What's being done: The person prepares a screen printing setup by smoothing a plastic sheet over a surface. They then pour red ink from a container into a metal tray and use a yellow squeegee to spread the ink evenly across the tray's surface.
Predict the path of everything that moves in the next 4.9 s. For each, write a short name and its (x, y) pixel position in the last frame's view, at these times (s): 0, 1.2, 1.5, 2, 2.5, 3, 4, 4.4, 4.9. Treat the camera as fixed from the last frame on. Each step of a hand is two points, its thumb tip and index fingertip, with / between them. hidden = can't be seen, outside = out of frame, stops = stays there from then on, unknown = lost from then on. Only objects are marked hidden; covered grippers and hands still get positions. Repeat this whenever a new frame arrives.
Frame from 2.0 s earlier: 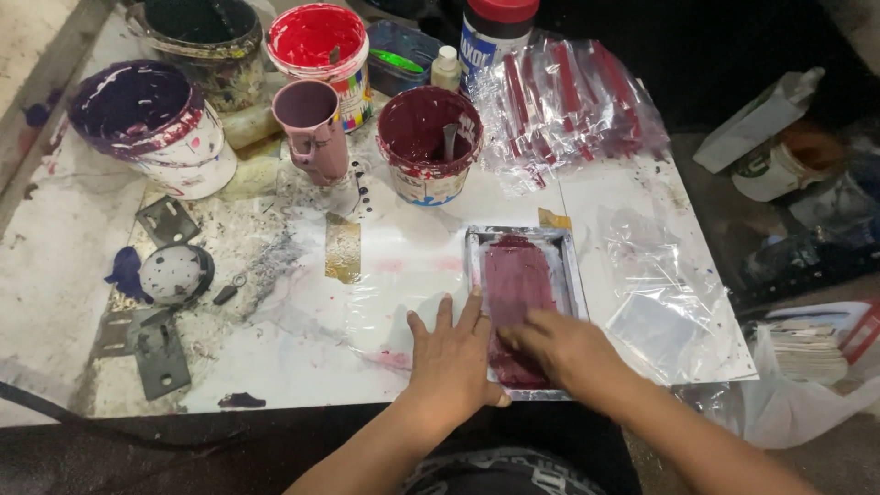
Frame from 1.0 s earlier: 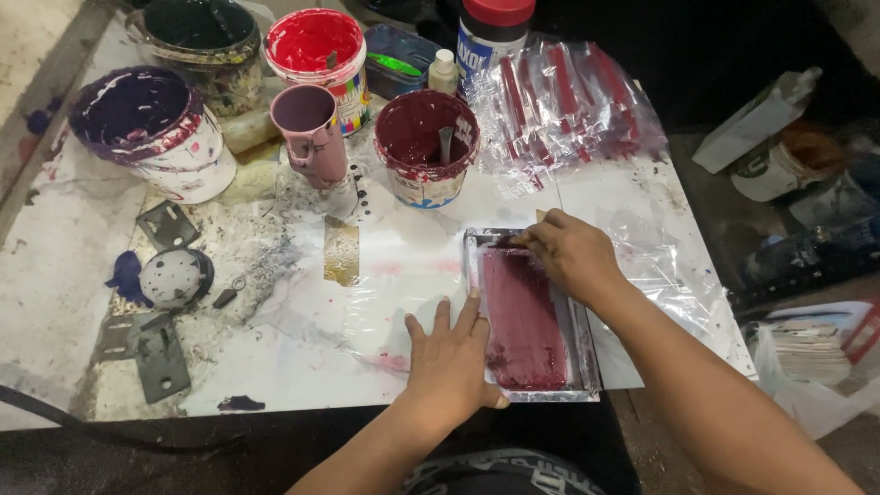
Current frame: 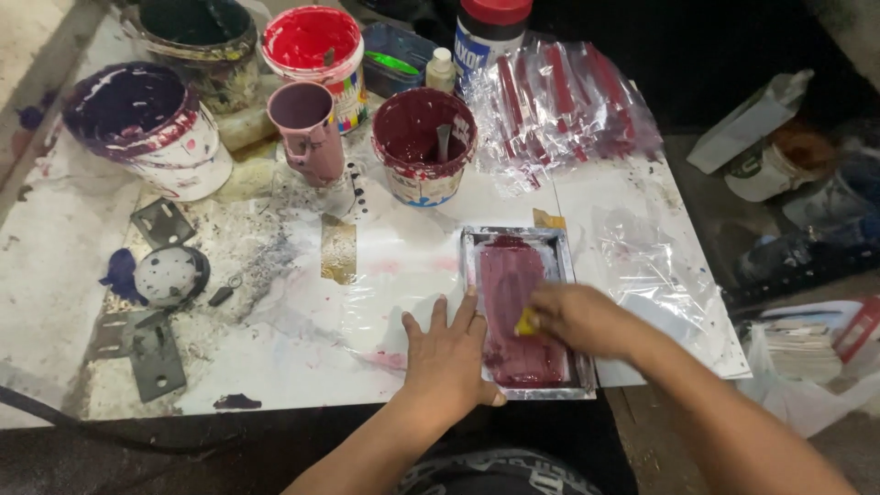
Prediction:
metal screen printing frame: (525, 311) (525, 311) (525, 311) (525, 311) (530, 310) (535, 308) (451, 309) (453, 315) (458, 312)
yellow squeegee: (527, 323) (511, 279) (528, 369) (535, 381) (469, 385) stops
left hand: (502, 404)/(480, 322) (502, 402)/(479, 321) (502, 400)/(479, 321) (501, 398)/(478, 318) (484, 304)/(463, 294) (473, 316)/(463, 323) (388, 315)/(381, 324) (395, 321)/(384, 325) (401, 321)/(391, 328)
right hand: (533, 320)/(544, 334) (517, 283)/(511, 278) (537, 388)/(534, 377) (532, 418)/(533, 375) (585, 297)/(589, 310) (582, 300)/(590, 309) (595, 298)/(595, 304) (534, 383)/(528, 380) (531, 391)/(522, 381)

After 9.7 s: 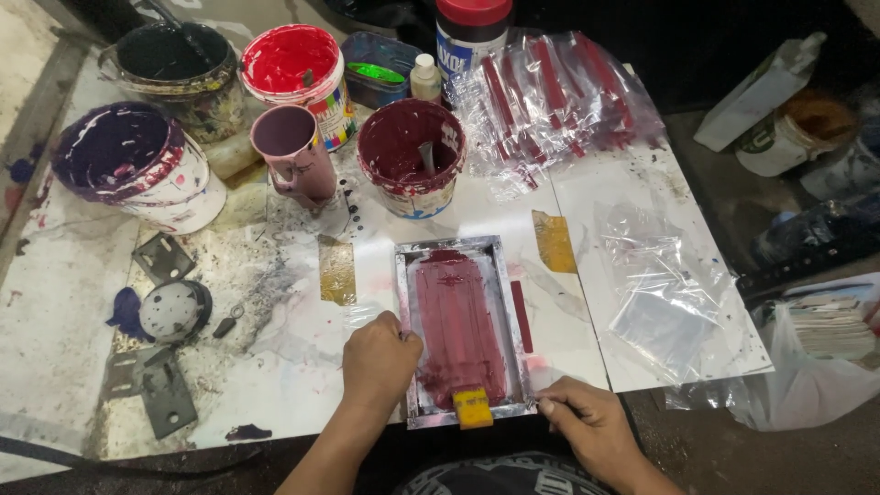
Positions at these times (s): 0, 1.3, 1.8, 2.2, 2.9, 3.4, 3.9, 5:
yellow squeegee: (472, 408) (472, 408) (463, 400) (466, 392) (450, 261) (454, 330) (449, 252) (451, 333)
left hand: (404, 338)/(398, 348) (445, 385)/(412, 314) (438, 424)/(411, 329) stops
right hand: (544, 403)/(533, 403) (507, 410)/(505, 368) (465, 396)/(469, 392) (472, 389)/(471, 388) (457, 262)/(459, 260) (451, 335)/(462, 330) (457, 254)/(455, 250) (447, 335)/(458, 331)

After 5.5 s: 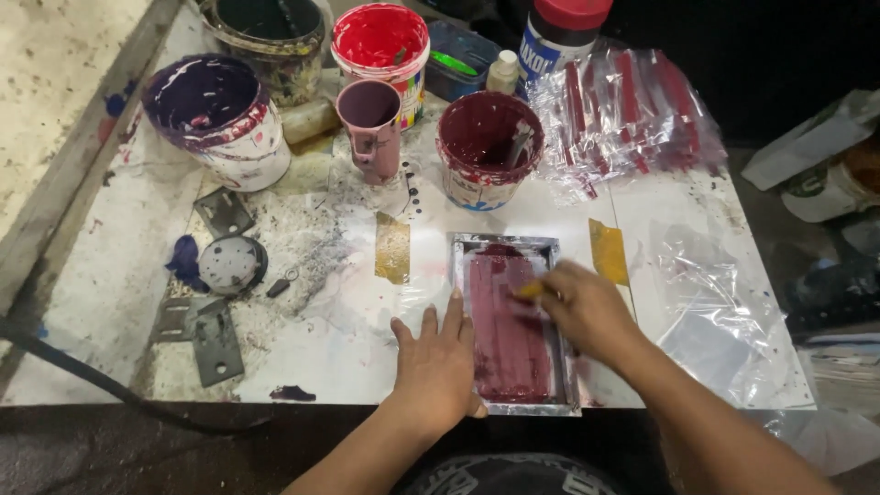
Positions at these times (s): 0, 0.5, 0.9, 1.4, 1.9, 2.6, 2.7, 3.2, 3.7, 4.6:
yellow squeegee: (527, 292) (502, 272) (510, 345) (517, 286) (511, 264) (508, 355) (510, 383) (531, 305) (507, 262) (514, 396)
right hand: (540, 293)/(528, 290) (506, 276)/(507, 271) (506, 352)/(514, 342) (524, 290)/(517, 284) (517, 271)/(517, 262) (520, 361)/(517, 350) (531, 386)/(522, 381) (542, 309)/(535, 301) (511, 261)/(510, 263) (519, 411)/(523, 407)

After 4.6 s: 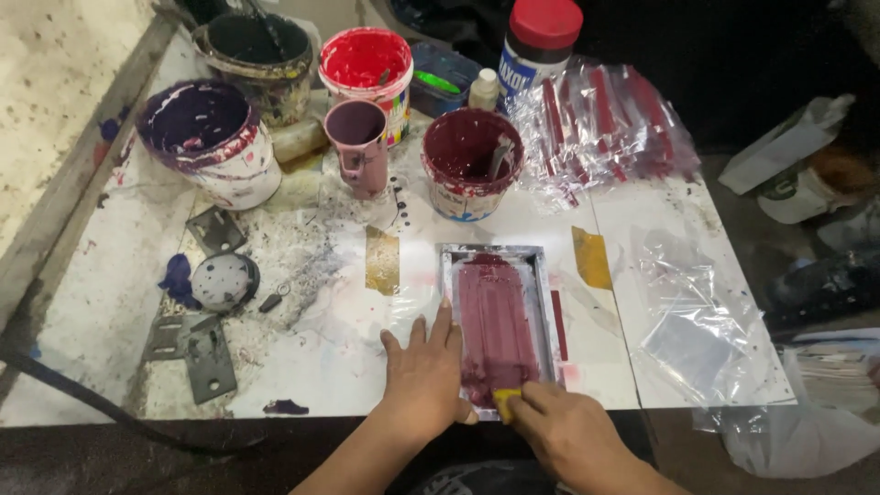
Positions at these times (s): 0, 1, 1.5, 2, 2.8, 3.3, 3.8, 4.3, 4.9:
metal screen printing frame: (498, 331) (507, 330) (505, 328) (505, 327) (427, 332) (440, 334) (436, 335) (442, 336) (445, 331)
yellow squeegee: (506, 401) (450, 403) stops
left hand: (476, 421)/(455, 326) (464, 328)/(443, 330) (450, 328)/(441, 346) (445, 328)/(441, 339) (371, 332)/(364, 347) (387, 333)/(378, 338) (383, 333)/(376, 343) (387, 334)/(382, 345) (392, 333)/(387, 340)
right hand: (511, 416)/(515, 412) (616, 361)/(615, 343) (614, 363)/(611, 346) (613, 362)/(612, 347) (626, 361)/(630, 341) (607, 370)/(612, 348) (608, 369)/(618, 347) (557, 413)/(555, 386) (521, 432)/(513, 400)

